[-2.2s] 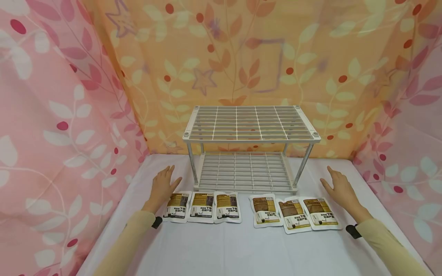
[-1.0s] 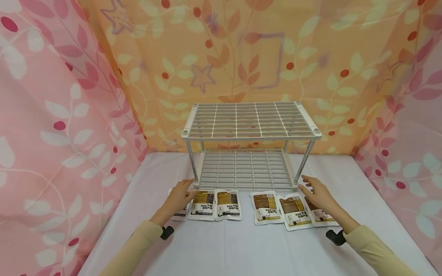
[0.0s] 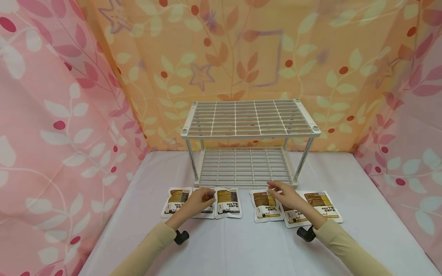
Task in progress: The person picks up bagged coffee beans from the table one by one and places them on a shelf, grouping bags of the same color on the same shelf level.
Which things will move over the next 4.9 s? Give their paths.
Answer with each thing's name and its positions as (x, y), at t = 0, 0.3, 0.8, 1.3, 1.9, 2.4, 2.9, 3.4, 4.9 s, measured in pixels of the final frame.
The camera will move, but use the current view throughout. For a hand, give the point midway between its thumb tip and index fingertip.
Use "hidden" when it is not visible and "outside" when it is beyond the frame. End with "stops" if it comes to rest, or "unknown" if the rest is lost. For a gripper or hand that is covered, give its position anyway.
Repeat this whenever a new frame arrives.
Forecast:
white coffee bag with mustard and black label: (228, 202) (228, 202) (228, 202) (228, 202) (228, 200) (227, 199) (227, 194) (230, 187) (244, 171)
left hand: (214, 197) (215, 198) (218, 201) (220, 203) (221, 205) (220, 205) (220, 199) (223, 193) (236, 180)
right hand: (267, 188) (258, 191) (245, 196) (239, 200) (235, 204) (234, 205) (234, 200) (238, 193) (253, 179)

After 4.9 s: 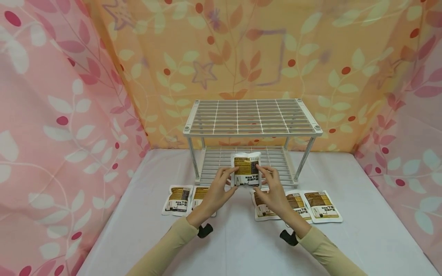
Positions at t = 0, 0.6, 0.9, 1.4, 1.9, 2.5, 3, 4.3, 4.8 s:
white coffee bag with mustard and black label: (246, 169) (252, 160) (256, 155) (261, 148) (266, 140) (274, 133) (281, 128) (292, 122) (294, 121)
left hand: (238, 179) (243, 170) (245, 166) (250, 158) (255, 153) (264, 146) (273, 142) (288, 131) (289, 129)
right hand: (254, 178) (262, 170) (265, 165) (269, 159) (273, 154) (283, 148) (292, 142) (306, 129) (306, 127)

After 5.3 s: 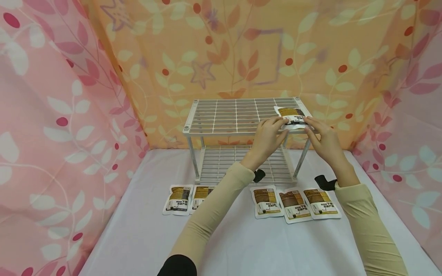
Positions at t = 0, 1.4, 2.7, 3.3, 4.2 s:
left hand: (289, 125) (277, 141) (249, 159) (231, 169) (210, 186)
right hand: (305, 124) (292, 134) (268, 153) (252, 165) (233, 184)

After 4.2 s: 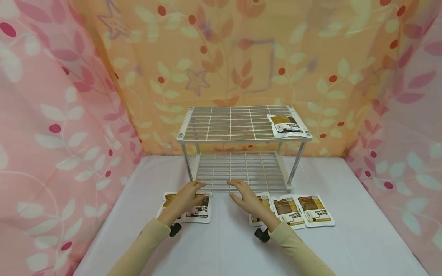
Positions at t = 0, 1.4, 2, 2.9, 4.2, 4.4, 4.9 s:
white coffee bag with mustard and black label: (200, 208) (200, 208) (199, 205) (206, 200) (220, 186) (223, 185) (228, 181)
left hand: (204, 192) (193, 202) (193, 202) (198, 201) (213, 191) (216, 190) (221, 187)
right hand: (227, 190) (210, 204) (207, 206) (211, 207) (228, 193) (231, 191) (237, 187)

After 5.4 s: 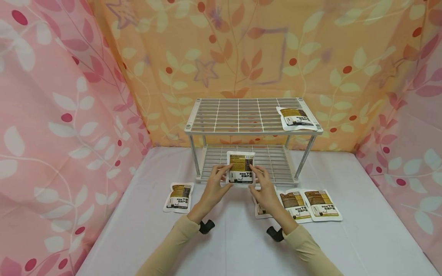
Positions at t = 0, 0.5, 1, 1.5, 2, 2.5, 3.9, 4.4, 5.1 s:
white coffee bag with mustard and black label: (240, 168) (245, 162) (248, 155) (250, 147) (250, 136) (251, 131) (251, 121) stops
left hand: (232, 175) (236, 170) (238, 164) (240, 158) (241, 151) (241, 145) (242, 132) stops
right hand: (249, 176) (254, 171) (257, 166) (259, 160) (259, 152) (259, 145) (258, 130) stops

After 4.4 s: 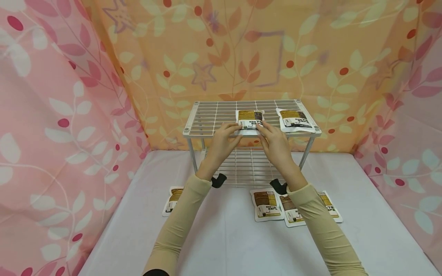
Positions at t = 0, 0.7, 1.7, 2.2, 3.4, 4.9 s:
left hand: (242, 132) (242, 131) (236, 145) (228, 155) (207, 176) (178, 194)
right hand: (257, 130) (255, 131) (244, 144) (236, 154) (217, 176) (197, 195)

